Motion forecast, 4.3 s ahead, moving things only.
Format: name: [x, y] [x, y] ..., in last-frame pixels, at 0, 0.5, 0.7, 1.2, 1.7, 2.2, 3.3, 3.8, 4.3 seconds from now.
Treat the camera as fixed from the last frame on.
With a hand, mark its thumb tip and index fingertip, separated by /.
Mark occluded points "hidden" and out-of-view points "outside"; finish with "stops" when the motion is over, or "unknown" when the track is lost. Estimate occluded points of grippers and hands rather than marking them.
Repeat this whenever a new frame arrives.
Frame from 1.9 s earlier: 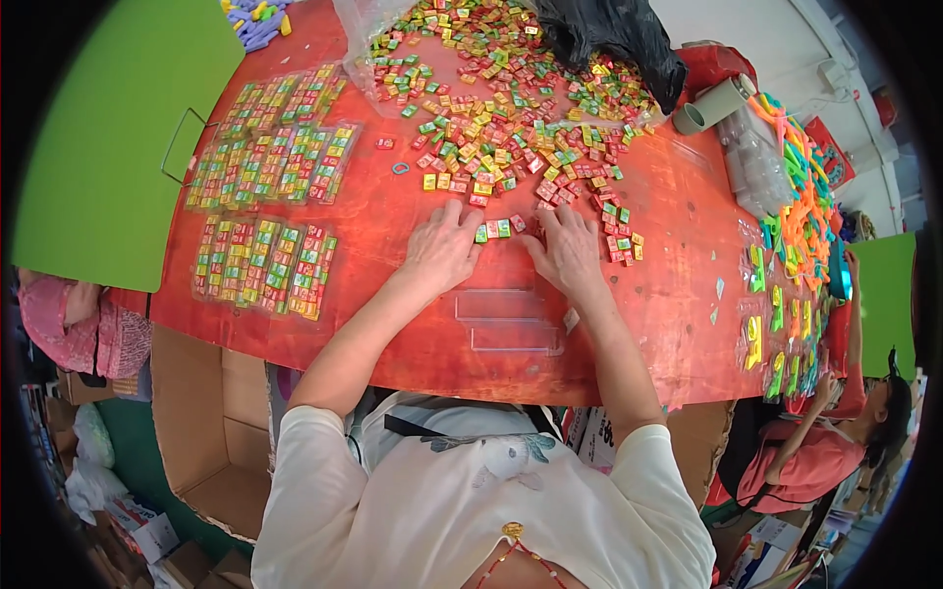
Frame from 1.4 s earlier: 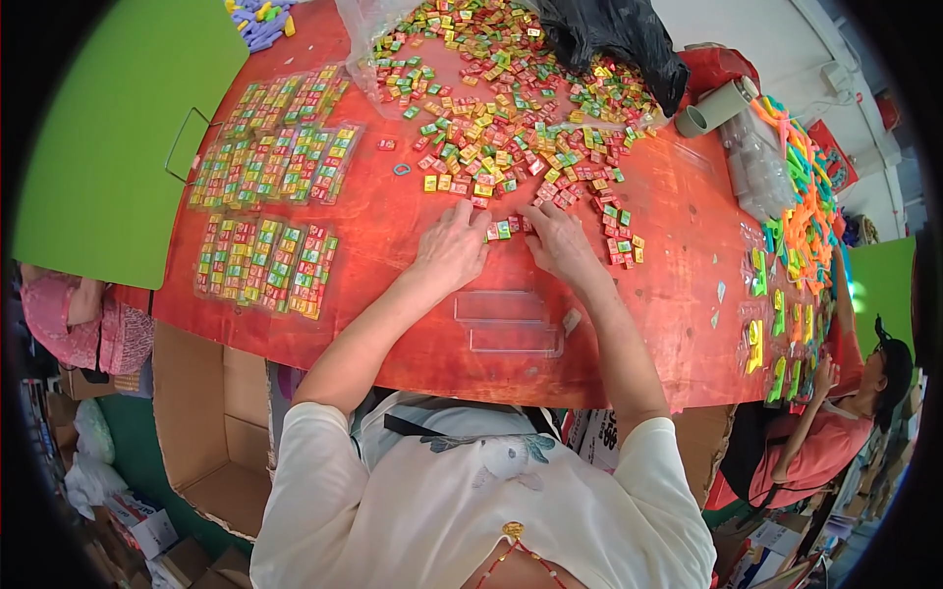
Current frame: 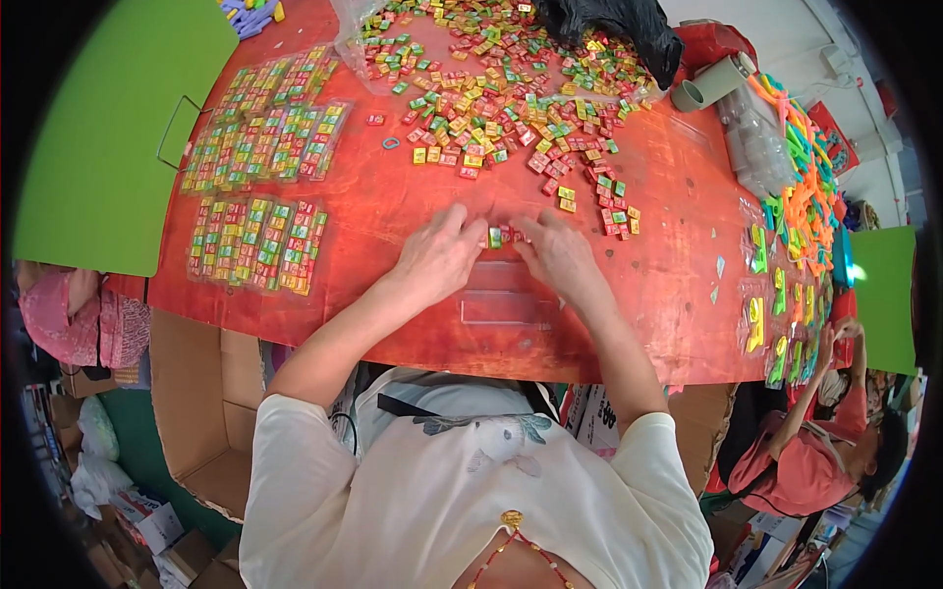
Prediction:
clear plastic tray: [497, 250] [497, 250] [497, 250] [467, 263] [463, 259] [469, 264] [336, 119] [302, 71] [320, 58]
row of small colorful blocks: [498, 236] [481, 260] [477, 263] [466, 265] [460, 260] [467, 265] [332, 116] [304, 69] [320, 57]
left hand: [474, 247]/[475, 232] [458, 263]/[461, 248] [451, 267]/[460, 242] [423, 263]/[430, 240] [423, 273]/[426, 255] [425, 275]/[429, 252] [350, 142]/[346, 120] [305, 78]/[296, 71] [342, 72]/[337, 60]
right hand: [519, 245]/[517, 222] [506, 269]/[506, 248] [499, 274]/[500, 250] [509, 272]/[510, 255] [499, 267]/[482, 250] [516, 268]/[511, 249] [524, 220]/[516, 209] [527, 239]/[521, 228] [509, 221]/[506, 207]

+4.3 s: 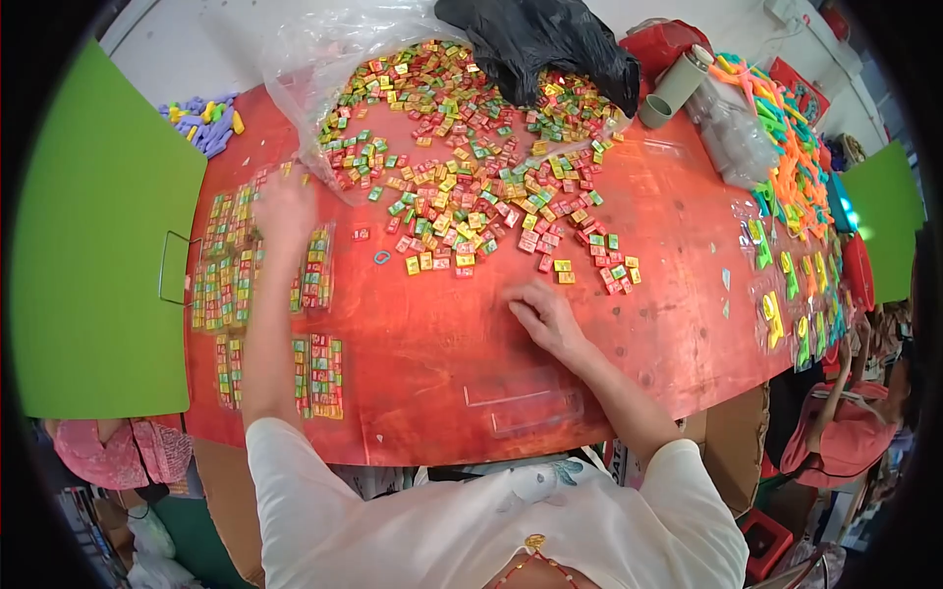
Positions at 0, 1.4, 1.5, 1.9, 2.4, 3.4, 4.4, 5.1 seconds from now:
row of small colorful blocks: hidden [475, 281] [476, 282] [474, 304] [460, 311] [466, 313] [478, 306] [486, 298]
left hand: [313, 187]/[304, 175] [463, 271]/[465, 255] [461, 272]/[460, 260] [437, 309]/[425, 303] [442, 330]/[435, 312] [416, 275]/[405, 263] [477, 324]/[463, 302] [484, 310]/[472, 296]
right hand: [513, 305]/[506, 292] [495, 298]/[494, 283] [491, 287]/[489, 272] [502, 311]/[503, 294] [476, 319]/[480, 302] [505, 281]/[508, 268] [495, 305]/[495, 289] [509, 284]/[510, 278]

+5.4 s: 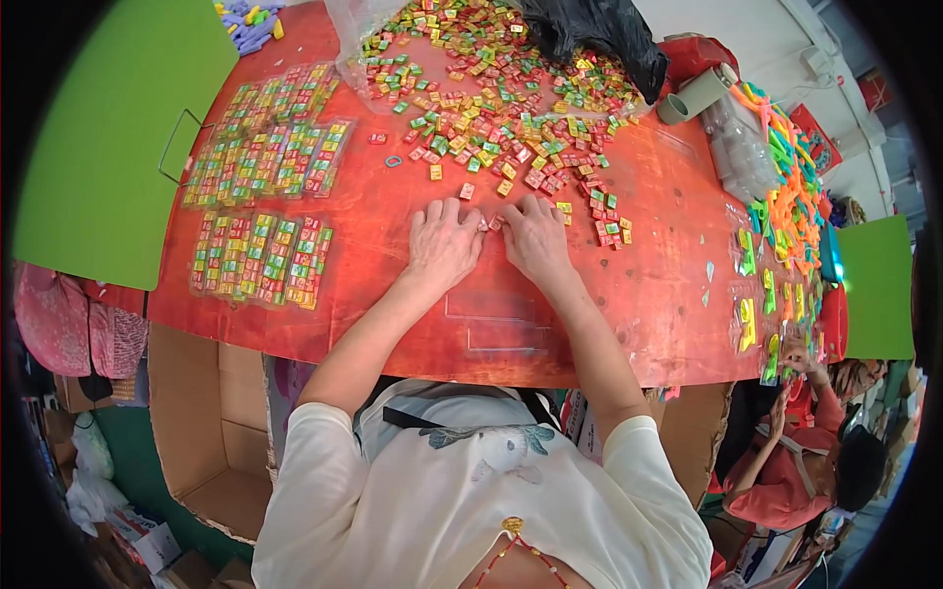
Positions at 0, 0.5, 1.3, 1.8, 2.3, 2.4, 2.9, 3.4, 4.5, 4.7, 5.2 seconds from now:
clear plastic tray: [491, 308] [491, 308] [491, 308] [491, 308] [491, 308] [491, 308] [491, 308] [491, 308] [492, 304] [497, 304] [474, 290]
row of small colorful blocks: [485, 225] [479, 226] [473, 233] [483, 227] [459, 235] [460, 233] [463, 234] [490, 299] [493, 301] [497, 301] [474, 288]
left hand: [478, 233]/[472, 220] [475, 236]/[469, 223] [468, 245]/[464, 228] [482, 241]/[474, 218] [423, 274]/[413, 228] [430, 274]/[420, 227] [449, 253]/[444, 235] [470, 316]/[478, 286] [483, 336]/[478, 278] [483, 331]/[474, 272] [463, 311]/[453, 262]
right hand: [505, 226]/[503, 213] [551, 245]/[551, 229] [502, 254]/[496, 239] [505, 226]/[507, 209] [499, 229]/[502, 214] [497, 233]/[494, 210] [484, 237]/[478, 217] [516, 309]/[517, 279] [538, 315]/[536, 291] [540, 316]/[540, 288] [531, 309]/[530, 279]

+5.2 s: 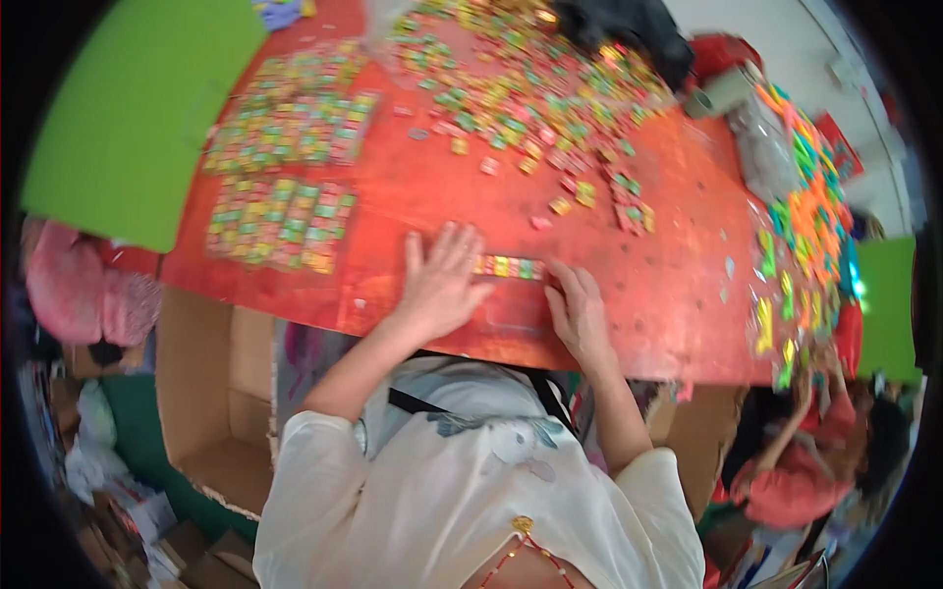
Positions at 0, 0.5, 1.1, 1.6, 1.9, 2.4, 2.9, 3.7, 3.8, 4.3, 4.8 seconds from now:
clear plastic tray: [498, 267] [414, 234] [240, 205] hidden hidden hidden hidden hidden hidden hidden hidden
row of small colorful blocks: [498, 267] [435, 229] [246, 196] hidden hidden hidden hidden hidden hidden hidden hidden
row of small colorful blocks: hidden hidden hidden hidden [525, 153] [509, 198] [487, 201] [476, 226] [481, 229] [482, 240] [486, 235]
left hand: [485, 289]/[479, 238] [434, 250]/[440, 215] [249, 197]/[242, 182] [304, 182]/[288, 152] [496, 169]/[504, 133] [467, 216]/[484, 188] [447, 225]/[445, 207] [453, 230]/[466, 209] [457, 234]/[470, 210] [462, 242]/[474, 219] [476, 247]/[472, 224]
right hand: [553, 291]/[554, 261] [520, 266]/[514, 241] [525, 271]/[518, 248] [555, 220]/[566, 192] [542, 176]/[556, 152] [545, 235]/[546, 210] [498, 241]/[507, 225] [492, 224]/[488, 208] [504, 235]/[502, 214] [509, 258]/[510, 231] [505, 248]/[519, 223]

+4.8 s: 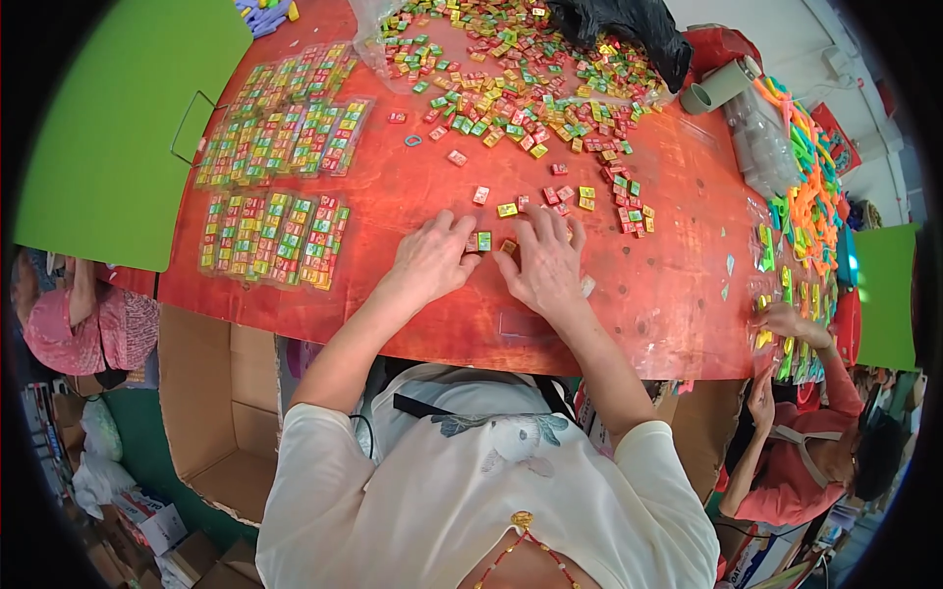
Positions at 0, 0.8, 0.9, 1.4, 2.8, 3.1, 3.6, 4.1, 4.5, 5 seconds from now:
row of small colorful blocks: [480, 241] [492, 238] [491, 237] [508, 238] [488, 238] [491, 231] [517, 272] [540, 320] [541, 318] [531, 311]
left hand: [471, 254]/[466, 231] [490, 253]/[487, 229] [488, 251]/[482, 228] [505, 253]/[500, 226] [467, 270]/[463, 220] [472, 249]/[471, 227] [498, 282]/[506, 259] [524, 333]/[547, 300] [524, 335]/[544, 287] [521, 344]/[528, 282]
right hand: [500, 254]/[513, 228] [514, 228]/[520, 210] [509, 240]/[520, 219] [529, 242]/[530, 218] [521, 253]/[509, 217] [511, 245]/[499, 221] [544, 286]/[535, 267] [569, 346]/[577, 311] [575, 347]/[580, 319] [548, 348]/[578, 301]

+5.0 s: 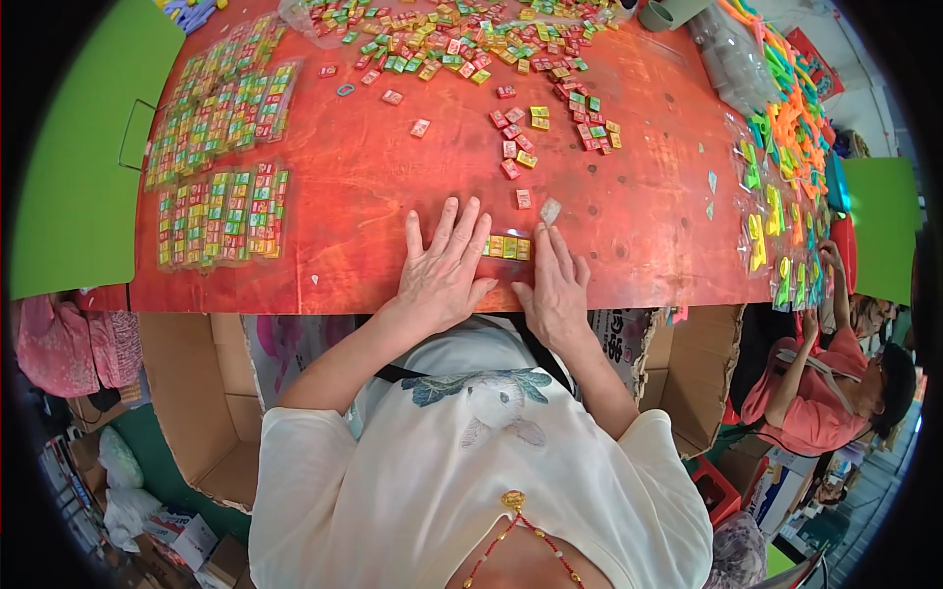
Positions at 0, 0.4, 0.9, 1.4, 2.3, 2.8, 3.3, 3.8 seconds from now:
clear plastic tray: [489, 246] [491, 246] [488, 243] [487, 248] [346, 216] [177, 230] [177, 216] hidden
row of small colorful blocks: [494, 246] [492, 246] [487, 243] [487, 248] [362, 203] [175, 228] [177, 212] hidden
left hand: [489, 283]/[486, 215] [474, 273]/[458, 201] [465, 268]/[457, 207] [473, 275]/[467, 213] [368, 235]/[354, 194] [198, 217]/[187, 204] [199, 209]/[183, 194] [517, 259]/[538, 211]
right hand: [520, 285]/[544, 228] [521, 283]/[535, 233] [481, 279]/[477, 242] [502, 277]/[502, 240] [545, 261]/[545, 231] [542, 266]/[540, 237] [524, 264]/[528, 229] [557, 140]/[587, 113]

